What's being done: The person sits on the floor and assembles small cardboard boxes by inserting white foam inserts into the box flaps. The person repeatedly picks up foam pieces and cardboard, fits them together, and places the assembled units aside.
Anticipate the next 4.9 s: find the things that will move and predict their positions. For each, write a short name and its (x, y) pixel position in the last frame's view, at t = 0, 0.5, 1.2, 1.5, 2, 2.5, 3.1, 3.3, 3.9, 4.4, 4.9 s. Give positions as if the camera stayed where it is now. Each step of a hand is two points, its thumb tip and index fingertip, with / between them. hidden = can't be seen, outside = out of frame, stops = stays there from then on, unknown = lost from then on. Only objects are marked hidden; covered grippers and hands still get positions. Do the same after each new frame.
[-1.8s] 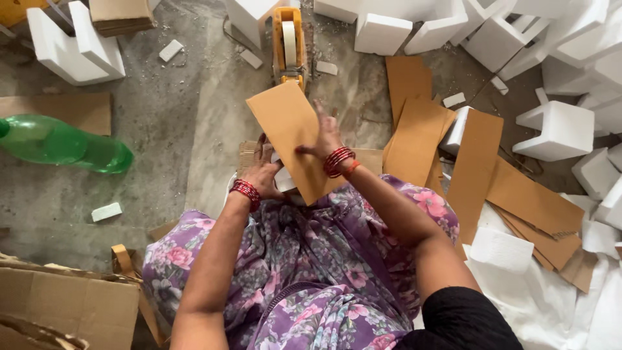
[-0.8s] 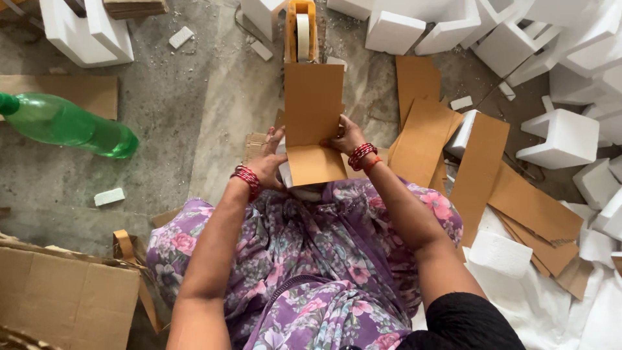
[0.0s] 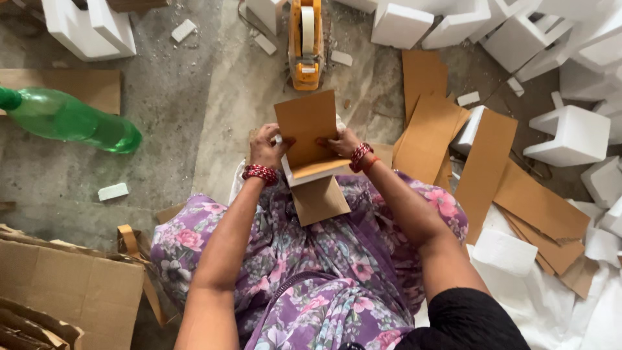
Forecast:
orange-brown cardboard liner strip: (311, 138) (308, 152) (307, 154) (307, 156) (304, 152) (302, 149) (302, 146) stops
white U-shaped foam insert: (306, 169) (309, 157) (309, 155) (309, 156) (304, 155) (303, 152) (302, 150) (303, 151) (303, 150) stops
tan cardboard wrapper strip: (320, 199) (317, 201) (315, 202) (316, 203) (304, 204) (298, 202) (297, 201) (299, 201) (299, 201) (300, 199) (300, 195)
left hand: (294, 141)/(289, 130) (298, 135)/(293, 122) (300, 138)/(291, 126) (300, 137)/(292, 125) (285, 133)/(299, 116) (291, 132)/(299, 120) (294, 133)/(304, 118) (290, 133)/(303, 119) (289, 134)/(303, 119) (286, 133)/(300, 117) (287, 131)/(300, 114)
right hand: (321, 142)/(323, 143) (310, 154)/(317, 151) (312, 152)/(323, 152) (328, 123)/(330, 119) (313, 133)/(312, 117) (321, 87)/(321, 93) (315, 118)/(317, 121) (317, 150)/(315, 150) (314, 137)/(325, 128) (320, 89)/(318, 92) (302, 88)/(302, 90)

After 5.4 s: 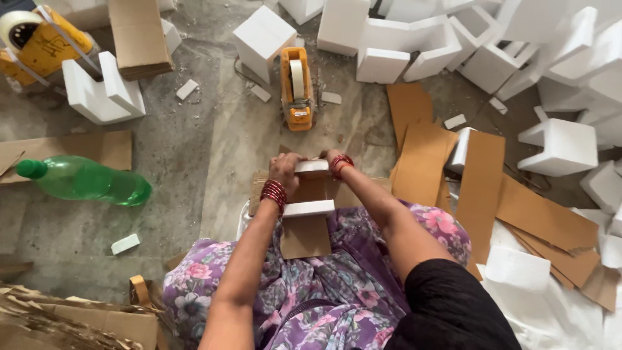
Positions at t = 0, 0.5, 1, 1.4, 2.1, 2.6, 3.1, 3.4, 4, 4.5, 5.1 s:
orange-brown cardboard liner strip: (310, 188) (308, 191) (321, 188) (322, 191) (322, 190) (320, 187) (328, 185) (326, 186) (329, 190) (333, 191) (329, 187)
white U-shaped foam insert: (310, 189) (309, 192) (325, 190) (326, 191) (330, 191) stops
tan cardboard wrapper strip: (306, 235) (310, 238) (316, 239) (320, 240) (324, 239) (323, 235) (323, 236) (322, 237) (326, 239) (331, 241) (328, 236)
left hand: (293, 176)/(306, 161) (283, 175)/(291, 163) (308, 171)/(308, 157) (309, 172)/(308, 161) (308, 175)/(314, 159) (314, 174)/(315, 158) (313, 175)/(311, 161) (312, 176)/(311, 163) (313, 181)/(308, 160) (320, 186)/(313, 173) (309, 195)/(291, 182)
right hand: (319, 169)/(319, 164) (323, 177)/(322, 161) (300, 101)/(309, 109) (323, 170)/(321, 172) (319, 194)/(326, 190) (319, 189)/(320, 182) (303, 119)/(304, 124) (304, 123)/(305, 128) (314, 157)/(319, 157) (319, 146)/(319, 140) (345, 166)/(344, 164)

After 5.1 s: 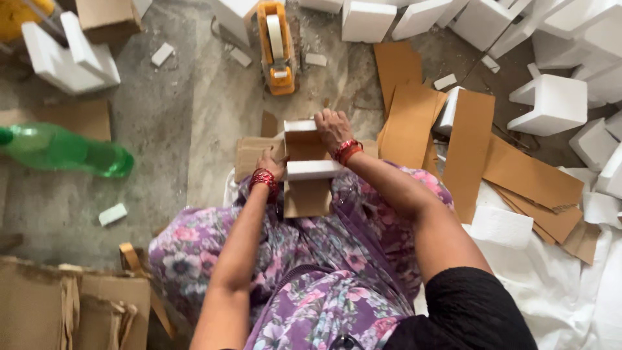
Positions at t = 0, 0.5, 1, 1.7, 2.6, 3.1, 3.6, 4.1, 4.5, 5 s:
orange-brown cardboard liner strip: (307, 147) (305, 142) (291, 140) (290, 139) (287, 138) (284, 143) (284, 141) (284, 145) (289, 148) (283, 144)
white U-shaped foam insert: (310, 149) (304, 134) (293, 136) (295, 136) (286, 140) (287, 145) (286, 142) (287, 146) (290, 148) (284, 145)
tan cardboard wrapper strip: (307, 196) (325, 158) (308, 166) (305, 165) (287, 171) (287, 176) (286, 174) (289, 177) (292, 177) (284, 174)
left hand: (288, 157)/(271, 144) (303, 144)/(270, 129) (265, 138)/(270, 114) (265, 133)/(278, 108) (268, 129)/(280, 109) (273, 132)/(280, 112) (269, 132)/(278, 113) (265, 133)/(280, 115) stops
right hand: (322, 123)/(320, 121) (317, 147)/(330, 140) (323, 160)/(321, 158) (292, 173)/(292, 156) (293, 115)/(290, 105) (289, 59)/(298, 66) (300, 103)/(301, 104) (304, 152)/(304, 151) (300, 137)/(307, 129) (290, 78)/(289, 86)

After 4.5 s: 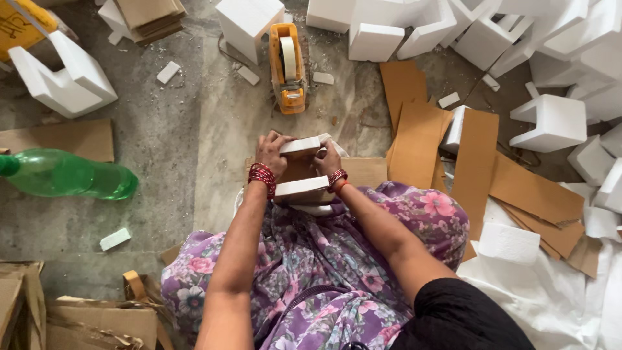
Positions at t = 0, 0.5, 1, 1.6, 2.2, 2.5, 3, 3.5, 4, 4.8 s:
orange-brown cardboard liner strip: (299, 167) (296, 165) (295, 164) (302, 170) (296, 170) (306, 158) (315, 160) (311, 164) (309, 166) (320, 165)
white U-shaped foam insert: (301, 167) (297, 166) (297, 165) (301, 171) (297, 171) (311, 157) (317, 160) (318, 165) stops
tan cardboard wrapper strip: (303, 196) (298, 195) (298, 195) (302, 200) (302, 201) (313, 190) (323, 191) (319, 196) (317, 197) (323, 194)
left hand: (279, 157)/(293, 139) (275, 156)/(289, 138) (278, 157)/(291, 139) (276, 158)/(290, 140) (273, 159)/(283, 143) (285, 145)/(291, 131) (300, 149)/(301, 136) (297, 155)/(304, 138) (306, 156)/(304, 140) (307, 158)/(304, 143)
right hand: (309, 156)/(316, 148) (301, 99)/(299, 107) (294, 115)/(296, 117) (308, 142)/(305, 141) (316, 161)/(302, 137) (311, 91)/(313, 87) (303, 117)/(308, 123) (310, 170)/(321, 171) (309, 170)/(306, 163) (296, 107)/(298, 110)

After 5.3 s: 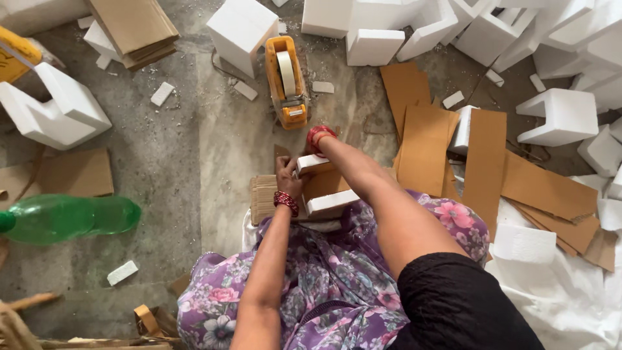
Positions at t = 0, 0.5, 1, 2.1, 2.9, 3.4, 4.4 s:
orange-brown cardboard liner strip: (324, 183) (325, 178) (326, 181) (315, 182) (320, 177) (317, 176) (328, 208)
white U-shaped foam insert: (326, 183) (327, 178) (324, 179) (311, 177) (320, 173) (318, 171) (327, 200)
tan cardboard wrapper strip: (329, 211) (333, 208) (336, 211) (325, 210) (343, 178) (341, 172) (332, 178)
left hand: (315, 173)/(301, 156) (313, 176)/(302, 162) (307, 179)/(305, 174) (299, 163)/(297, 150) (303, 169)/(302, 154) (302, 170)/(300, 154) (312, 201)/(307, 185)
right hand: (308, 150)/(313, 149) (315, 157)/(316, 150) (344, 176)/(345, 155) (312, 138)/(310, 140) (312, 170)/(309, 164) (303, 195)/(304, 187) (303, 167)/(314, 162)

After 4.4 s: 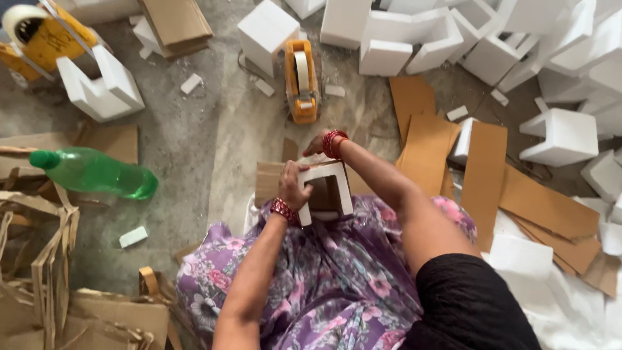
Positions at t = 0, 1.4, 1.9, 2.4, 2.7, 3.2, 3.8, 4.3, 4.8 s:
orange-brown cardboard liner strip: (324, 192) (343, 234) (323, 206) (291, 204) (330, 233) hidden hidden hidden hidden
white U-shaped foam insert: (323, 185) (341, 224) (312, 206) (294, 202) (332, 234) hidden hidden hidden hidden
tan cardboard wrapper strip: (328, 163) (329, 203) (327, 188) (309, 170) (341, 200) hidden hidden hidden hidden
white U-shaped foam insert: (562, 137) (562, 137) (562, 137) (562, 137) (562, 137) (562, 137) (562, 137) (599, 151) (552, 146)
left hand: (309, 184)/(304, 168) (331, 232)/(328, 225) (303, 203)/(292, 191) (270, 215)/(255, 202) (296, 229)/(290, 218) (302, 190)/(299, 187) (295, 235)/(288, 232) (290, 223)/(287, 224) (294, 230)/(279, 226)
right hand: (304, 157)/(315, 154) (313, 190)/(316, 157) (325, 191)/(320, 184) (351, 233)/(345, 228) (361, 239)/(363, 204) outside (513, 139)/(559, 118) (532, 150)/(582, 132) (491, 146)/(530, 127)

